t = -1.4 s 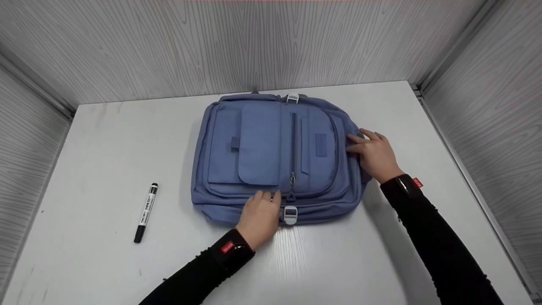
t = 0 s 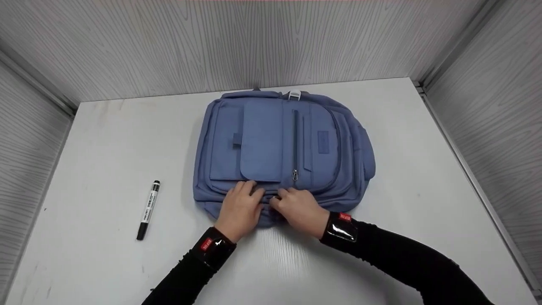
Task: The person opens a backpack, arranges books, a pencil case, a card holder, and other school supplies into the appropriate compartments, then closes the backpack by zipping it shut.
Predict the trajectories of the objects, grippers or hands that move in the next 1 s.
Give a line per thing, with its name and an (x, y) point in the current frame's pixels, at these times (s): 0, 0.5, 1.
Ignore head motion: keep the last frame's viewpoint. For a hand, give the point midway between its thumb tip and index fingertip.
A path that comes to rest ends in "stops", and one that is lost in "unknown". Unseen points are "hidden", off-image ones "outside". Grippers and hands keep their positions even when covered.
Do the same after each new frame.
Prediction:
left hand: (259, 193) (279, 197) (279, 198)
right hand: (277, 201) (286, 205) (304, 202)

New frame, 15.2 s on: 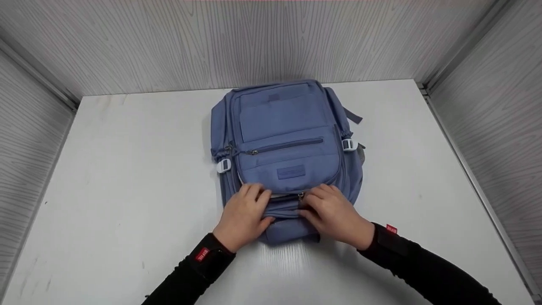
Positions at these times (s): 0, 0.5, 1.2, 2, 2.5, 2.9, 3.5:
left hand: (269, 200) (301, 210) (297, 208) (244, 197) (225, 184) (217, 160) (214, 135)
right hand: (297, 205) (313, 184) stops

